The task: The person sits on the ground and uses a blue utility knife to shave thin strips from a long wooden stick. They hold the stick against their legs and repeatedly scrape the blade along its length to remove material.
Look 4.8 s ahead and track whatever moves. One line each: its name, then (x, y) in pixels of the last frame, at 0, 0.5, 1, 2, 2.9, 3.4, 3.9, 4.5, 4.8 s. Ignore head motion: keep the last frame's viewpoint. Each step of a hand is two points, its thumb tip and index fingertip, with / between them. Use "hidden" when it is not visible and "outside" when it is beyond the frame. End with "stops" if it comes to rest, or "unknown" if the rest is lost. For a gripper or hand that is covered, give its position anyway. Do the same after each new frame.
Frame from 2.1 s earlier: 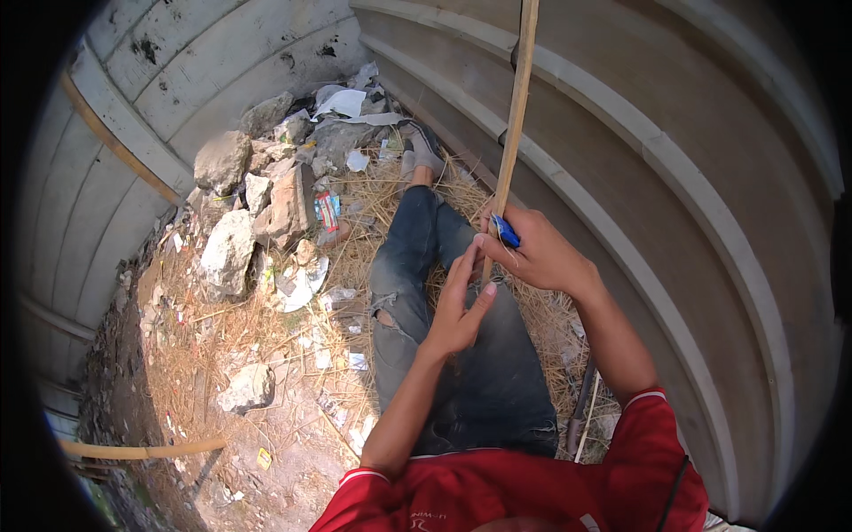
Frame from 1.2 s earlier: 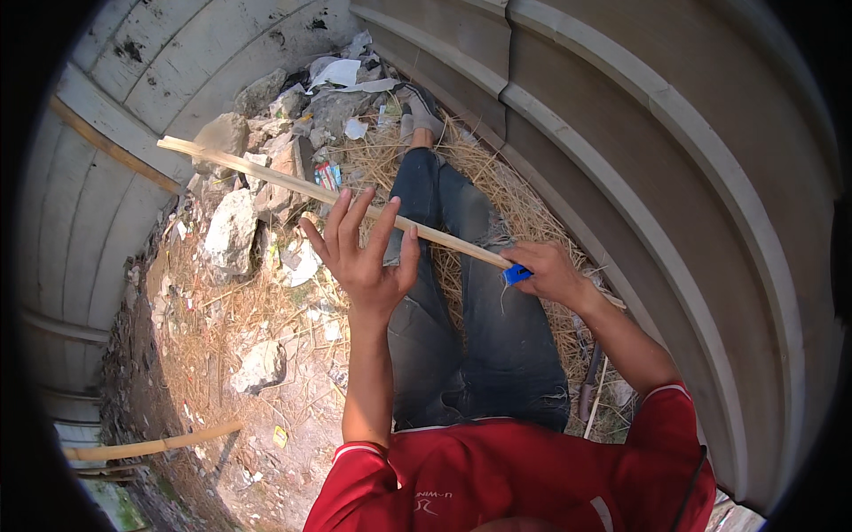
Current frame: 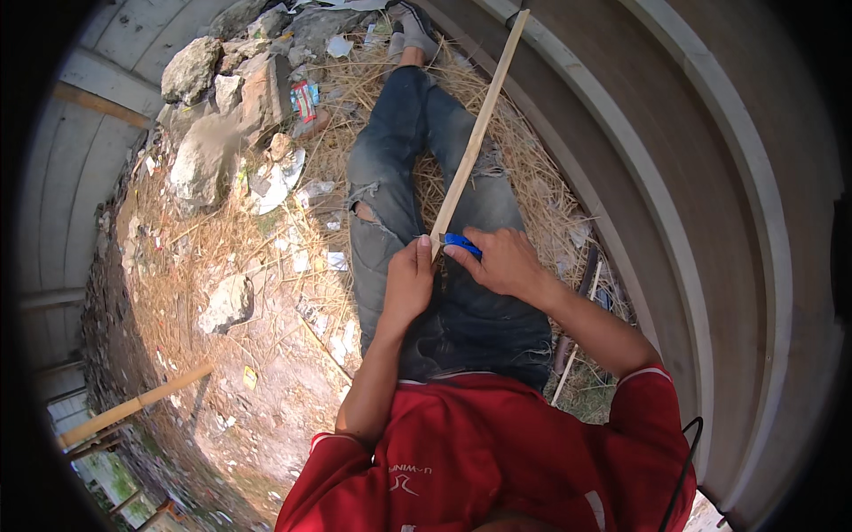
long wooden stick: (443, 223) (442, 215) (443, 228) (497, 246) (457, 290) (476, 265) (477, 266) (471, 269) (470, 268)
blue utility knife: (461, 245) (451, 235) (534, 120) (518, 261) (517, 234) (548, 232) (582, 215) (572, 195) (572, 197)
left hand: (424, 234)/(437, 256) (420, 231)/(435, 252) (415, 246)/(441, 275) (491, 261)/(477, 258) (446, 307)/(438, 306) (472, 272)/(457, 276) (477, 277)/(458, 281) (470, 281)/(452, 282) (469, 283)/(453, 283)
right hand: (449, 253)/(471, 247) (441, 242)/(462, 232) (508, 114)/(521, 137) (508, 259)/(526, 271) (515, 226)/(524, 248) (536, 231)/(547, 239) (572, 209)/(575, 224) (572, 198)/(568, 207) (575, 197)/(572, 200)

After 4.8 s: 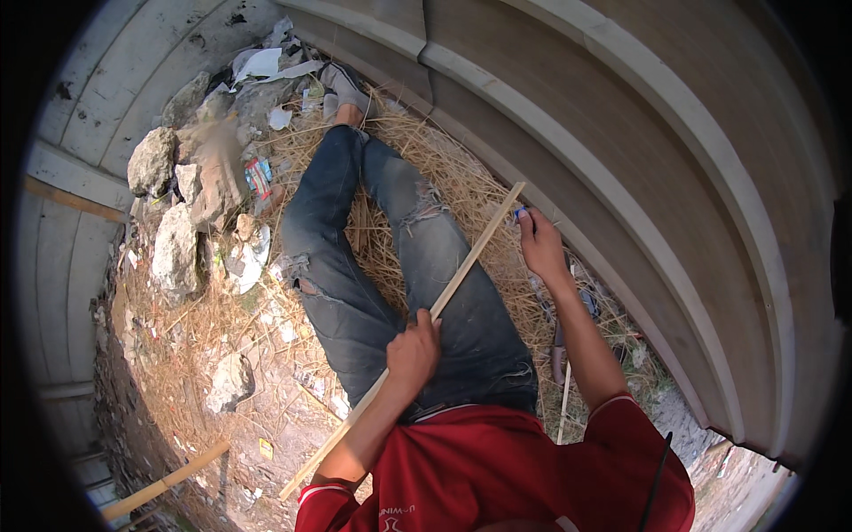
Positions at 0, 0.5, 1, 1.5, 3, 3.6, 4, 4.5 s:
long wooden stick: (437, 309) (440, 303) (439, 305) (449, 289) (442, 276) (436, 281) stops
blue utility knife: (520, 213) (509, 208) (476, 261) (471, 269) (473, 229) (510, 234) (483, 221) (465, 258)
left hand: (439, 323)/(424, 326) (441, 321)/(426, 324) (440, 318)/(427, 322) (448, 305)/(437, 310) (445, 281)/(432, 258) (443, 281)/(434, 262) stops
right hand: (522, 213)/(523, 216) (508, 208)/(513, 225) (472, 260)/(481, 275) (465, 272)/(475, 283) (455, 232)/(462, 233) (492, 243)/(508, 253) (475, 222)/(486, 237) (460, 256)/(474, 271)

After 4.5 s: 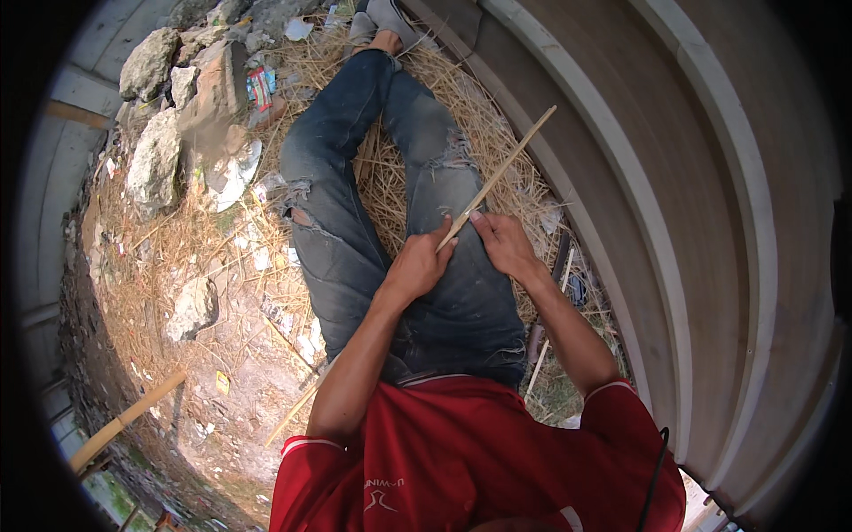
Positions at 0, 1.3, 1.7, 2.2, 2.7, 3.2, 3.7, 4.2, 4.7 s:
blue utility knife: (477, 215) (462, 259) (514, 183) (482, 206) (486, 231) (485, 226) (503, 207) (488, 208) (485, 223)
right hand: (473, 213)/(482, 232) (445, 268)/(466, 272) (512, 182)/(516, 202) (480, 205)/(487, 227) (477, 210)/(492, 241) (477, 213)/(495, 238) (476, 217)/(495, 226) (463, 215)/(481, 228) (471, 214)/(482, 225)

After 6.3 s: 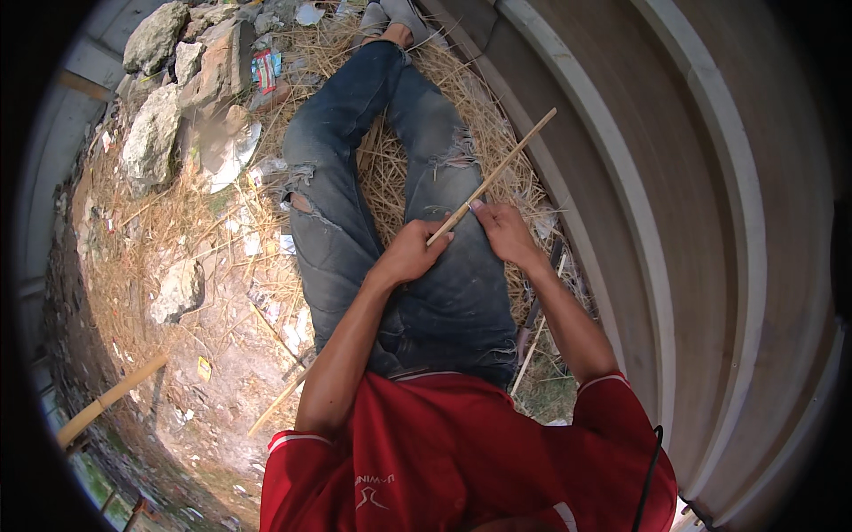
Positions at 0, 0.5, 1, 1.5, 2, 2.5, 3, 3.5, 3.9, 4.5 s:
long wooden stick: (438, 234) (440, 233) (441, 233) (443, 235) (441, 240) (411, 197) (436, 205) (450, 224) stops
blue utility knife: (475, 206) (472, 218) (478, 216) (486, 234) (511, 273) (603, 278) (567, 225) (503, 171) (473, 203) (477, 226)
left hand: (450, 237)/(451, 231) (452, 235)/(454, 226) (453, 235)/(455, 227) (454, 236)/(456, 227) (462, 277)/(455, 218) (416, 196)/(425, 201) (435, 213)/(433, 199) (447, 240)/(444, 213) (448, 235)/(443, 215) (449, 235)/(447, 220)
right hand: (480, 197)/(480, 222) (470, 206)/(479, 237) (466, 210)/(477, 234) (467, 209)/(497, 242) (484, 255)/(521, 278) (618, 267)/(606, 290) (553, 222)/(562, 237) (507, 170)/(510, 189) (474, 201)/(481, 223) (469, 205)/(486, 237)

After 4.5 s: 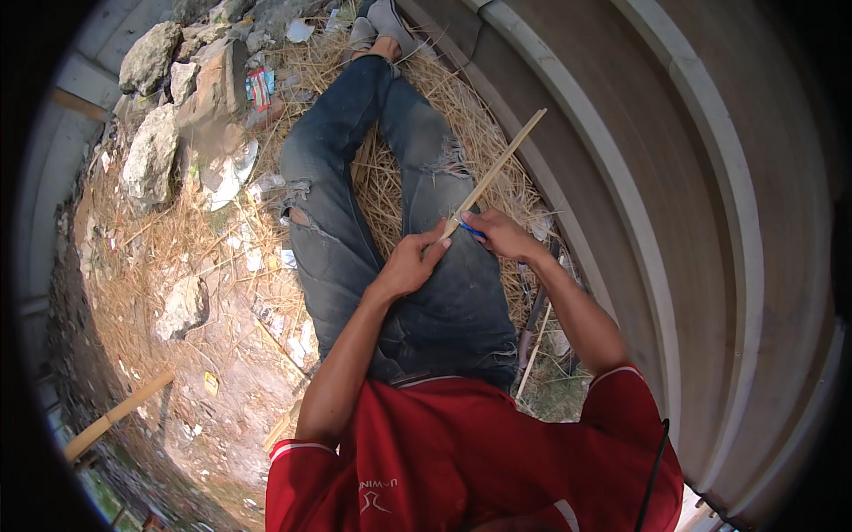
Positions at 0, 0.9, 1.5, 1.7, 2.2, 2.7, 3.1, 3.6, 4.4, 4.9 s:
long wooden stick: (449, 230) (446, 230) (445, 232) (442, 234) (441, 235) (433, 246) (429, 252) (425, 250) (433, 244) (431, 246)
blue utility knife: (473, 231) (477, 234) (479, 215) (462, 233) (491, 197) (478, 210) (496, 190) (515, 151) (472, 217) (459, 229)
left hand: (446, 242)/(444, 227) (443, 248)/(439, 219) (441, 249)/(437, 226) (440, 249)/(436, 226) (438, 251)/(433, 228) (430, 261)/(426, 236) (425, 269)/(423, 245) (421, 267)/(417, 246) (434, 254)/(419, 253) (431, 257)/(417, 251)
right hand: (464, 212)/(483, 242) (467, 232)/(481, 235) (471, 217)/(483, 213) (463, 232)/(468, 223) (478, 205)/(480, 204) (472, 213)/(478, 208) (480, 201)/(487, 196) (505, 154)/(512, 159) (466, 217)/(477, 219) (463, 216)/(472, 214)

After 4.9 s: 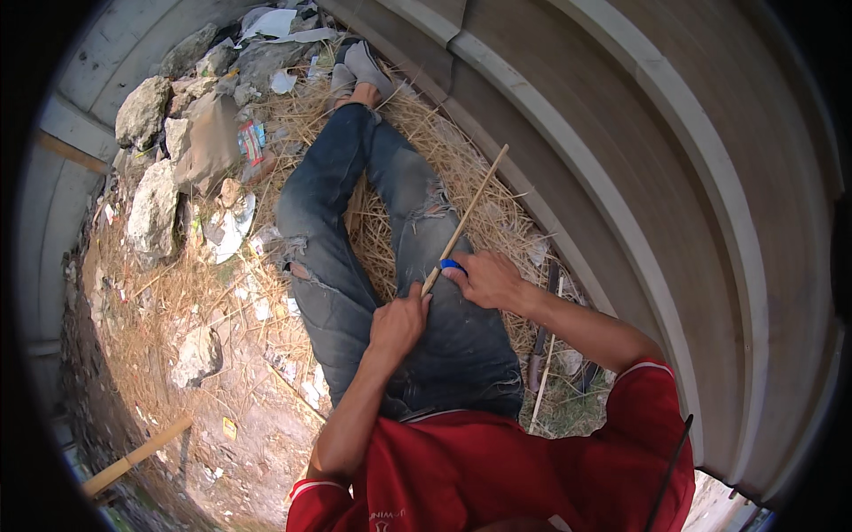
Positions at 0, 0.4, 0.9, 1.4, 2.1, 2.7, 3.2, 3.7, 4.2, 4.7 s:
long wooden stick: (427, 286) (430, 289) (429, 287) (425, 286) (426, 290) (428, 286) (423, 292) (431, 292) (427, 292) (420, 302)
blue utility knife: (453, 266) (475, 248) (473, 229) (469, 227) (497, 186) (511, 156) (514, 156) (486, 230) (461, 265) (480, 231)
left hand: (428, 297)/(415, 292) (429, 301)/(416, 299) (429, 301)/(416, 297) (427, 298)/(414, 295) (427, 305)/(413, 304) (426, 301)/(412, 300) (423, 305)/(410, 303) (432, 302)/(416, 308) (429, 302)/(412, 309) (423, 312)/(405, 318)
right hand: (455, 253)/(465, 250) (471, 250)/(483, 251) (463, 235)/(476, 235) (460, 236)/(469, 234) (485, 201)/(494, 203) (504, 160)/(516, 168) (510, 159)/(523, 168) (479, 231)/(491, 233) (458, 262)/(465, 254) (477, 228)/(485, 226)

